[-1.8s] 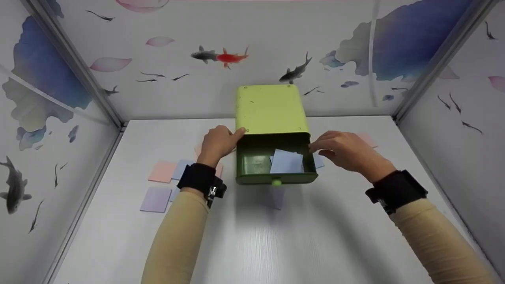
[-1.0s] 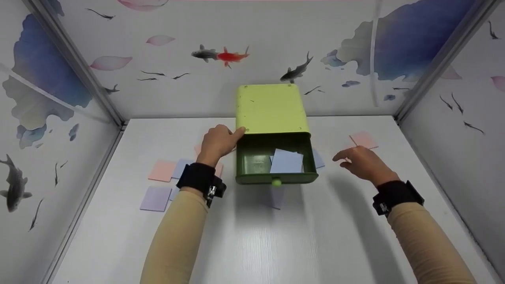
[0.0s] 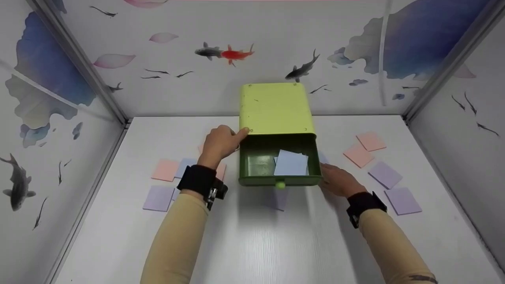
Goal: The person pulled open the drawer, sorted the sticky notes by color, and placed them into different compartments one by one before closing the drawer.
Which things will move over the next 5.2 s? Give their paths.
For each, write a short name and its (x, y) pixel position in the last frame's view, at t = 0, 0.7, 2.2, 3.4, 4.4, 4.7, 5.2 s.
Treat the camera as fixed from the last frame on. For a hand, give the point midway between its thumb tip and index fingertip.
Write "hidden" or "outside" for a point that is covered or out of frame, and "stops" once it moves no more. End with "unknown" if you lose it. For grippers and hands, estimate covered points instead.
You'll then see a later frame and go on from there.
blue sticky note pad: (324, 159) (323, 168) (330, 180) (339, 171) (331, 139) (306, 149) (293, 161)
right hand: (317, 173) (328, 173) (334, 184) (342, 158) (331, 124) (304, 136) (290, 150)

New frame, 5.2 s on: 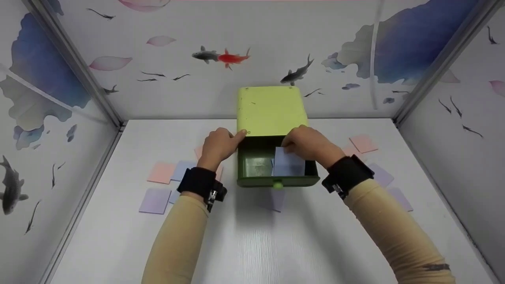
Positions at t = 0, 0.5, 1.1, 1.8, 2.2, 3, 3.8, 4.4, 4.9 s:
blue sticky note pad: (174, 196) (174, 196) (174, 196) (174, 196) (179, 196) (191, 196) (195, 196) (195, 201) (191, 201)
left hand: (245, 143) (244, 143) (243, 142) (245, 142) (231, 148) (194, 195) (194, 199) (188, 188) (189, 185)
right hand: (287, 151) (289, 156) (298, 150) (334, 162) (324, 168) (312, 142) (308, 134) stops

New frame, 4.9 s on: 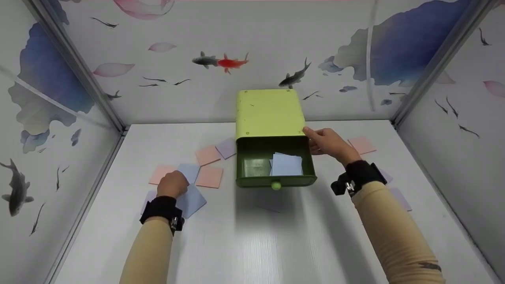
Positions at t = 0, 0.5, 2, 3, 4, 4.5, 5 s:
blue sticky note pad: (191, 201) (189, 188) (254, 158) (256, 168) stops
blue sticky note pad: (189, 172) (189, 172) (189, 172) (189, 172) (189, 172) (189, 172) (196, 165)
left hand: (190, 187) (193, 174) (258, 141) (262, 154) (220, 158) (198, 172) (193, 173)

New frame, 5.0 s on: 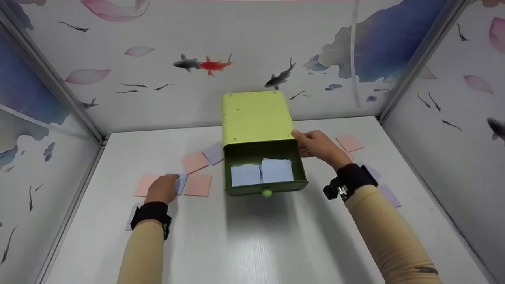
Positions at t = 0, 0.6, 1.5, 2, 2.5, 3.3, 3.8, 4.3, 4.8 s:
blue sticky note pad: (180, 184) (182, 187) (181, 201) (175, 199) (177, 190) (197, 166) (229, 163) (246, 172) (248, 173)
left hand: (180, 182) (184, 190) (180, 193) (177, 186) (179, 175) (200, 149) (230, 147) (248, 156) (251, 159)

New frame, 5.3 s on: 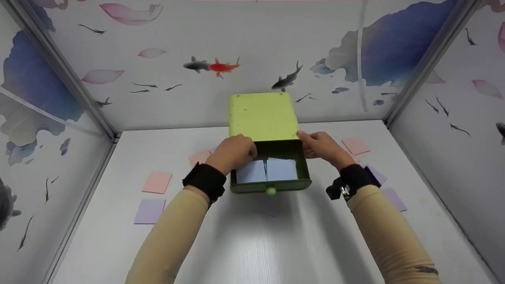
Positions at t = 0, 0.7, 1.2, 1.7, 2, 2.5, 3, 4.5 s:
green plastic drawer with knob: (270, 171) (270, 171) (270, 171) (270, 170) (270, 171) (269, 166) (268, 158) (267, 144)
left hand: (256, 158) (262, 166) (270, 199) (265, 201) (271, 199) (273, 191) (274, 172) (243, 166)
right hand: (301, 139) (300, 139) (301, 139) (300, 139) (301, 139) (300, 140) (301, 141) (311, 157)

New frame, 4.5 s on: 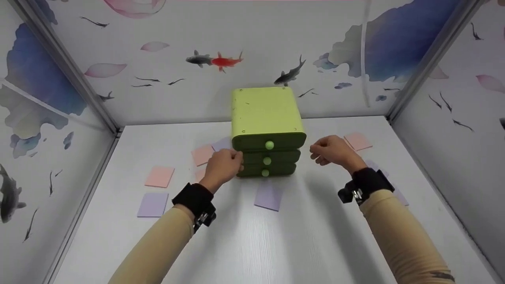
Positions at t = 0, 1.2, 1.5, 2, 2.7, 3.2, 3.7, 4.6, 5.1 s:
green plastic drawer with knob: (268, 158) (267, 157) (267, 160) (269, 162) (272, 168) stops
purple sticky note pad: (268, 197) (268, 197) (268, 197) (268, 197) (268, 197) (268, 197) (265, 196) (263, 202) (264, 208)
left hand: (246, 160) (245, 135) (245, 135) (247, 134) (248, 129) stops
right hand: (313, 151) (267, 165) (267, 169) (270, 177) (273, 193) (273, 199) (265, 212) (272, 209) (272, 211)

